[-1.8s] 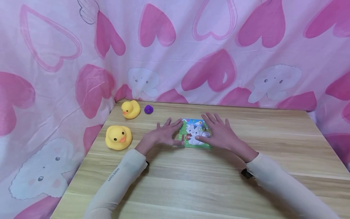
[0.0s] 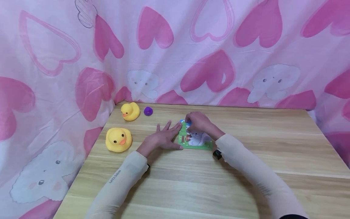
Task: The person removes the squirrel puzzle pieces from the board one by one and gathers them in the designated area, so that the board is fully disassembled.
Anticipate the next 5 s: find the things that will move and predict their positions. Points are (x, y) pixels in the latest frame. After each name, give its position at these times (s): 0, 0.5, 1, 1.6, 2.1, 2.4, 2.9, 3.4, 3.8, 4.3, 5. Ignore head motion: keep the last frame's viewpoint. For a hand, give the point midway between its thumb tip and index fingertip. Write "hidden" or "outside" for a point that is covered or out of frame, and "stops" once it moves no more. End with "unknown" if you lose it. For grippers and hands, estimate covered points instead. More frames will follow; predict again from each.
puzzle piece with treetop and sky: (185, 124) (187, 124) (187, 124) (186, 125) (188, 124) (193, 124) (209, 122) (221, 124) stops
right hand: (187, 127) (188, 127) (187, 126) (188, 127) (190, 125) (195, 125) (211, 123) (224, 124) (225, 125) (224, 124) (200, 121)

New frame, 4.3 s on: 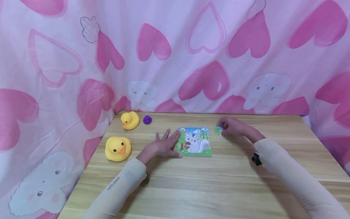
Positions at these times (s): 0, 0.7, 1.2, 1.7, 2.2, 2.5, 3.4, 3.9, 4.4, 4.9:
puzzle piece with squirrel ear and sky: (194, 131) (194, 131) (194, 131) (193, 131) (193, 131) (192, 130) (193, 131) (200, 127) (213, 127) (227, 128)
right hand: (221, 130) (198, 128) (193, 134) (194, 134) (193, 134) (194, 133) (194, 133) (201, 128) (216, 128) (231, 128)

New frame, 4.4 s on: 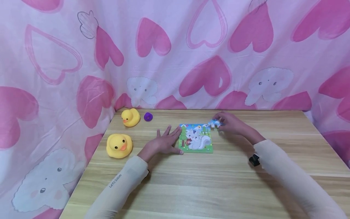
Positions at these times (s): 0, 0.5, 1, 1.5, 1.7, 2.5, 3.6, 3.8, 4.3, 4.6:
puzzle piece with squirrel ear and sky: (214, 124) (229, 124) (231, 126) (229, 126) (229, 126) hidden (232, 125) stops
right hand: (217, 125) (233, 125) (234, 127) (234, 127) (232, 126) (210, 128) (204, 132) stops

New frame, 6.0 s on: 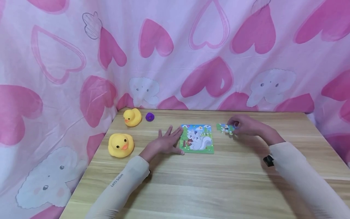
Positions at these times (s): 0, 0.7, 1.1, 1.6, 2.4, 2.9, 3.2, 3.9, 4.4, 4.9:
puzzle piece with sun and small trees: (230, 129) (244, 129) stops
right hand: (232, 130) (247, 130) (247, 129) (246, 128) (209, 131) (193, 138) (189, 140) stops

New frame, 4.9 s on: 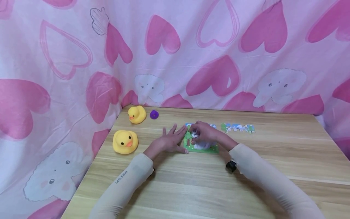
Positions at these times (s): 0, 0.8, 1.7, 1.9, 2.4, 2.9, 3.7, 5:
puzzle piece with tree and squirrel cheek: (191, 135) (194, 132) (225, 135) (227, 136) (228, 137) (227, 137) hidden hidden
right hand: (192, 138) (197, 134) (226, 138) (228, 138) (229, 139) (225, 138) (204, 141) (202, 137)

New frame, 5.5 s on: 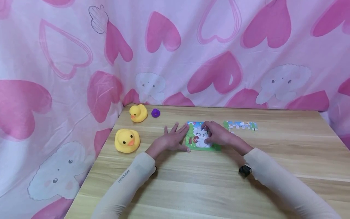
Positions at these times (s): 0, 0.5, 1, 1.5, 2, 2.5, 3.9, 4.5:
puzzle piece with white squirrel face: (202, 134) (203, 134) (203, 133) (215, 133) (231, 134) (239, 135) (238, 134) hidden
right hand: (204, 135) (204, 134) (206, 133) (218, 133) (235, 134) (243, 134) (236, 134) (216, 135)

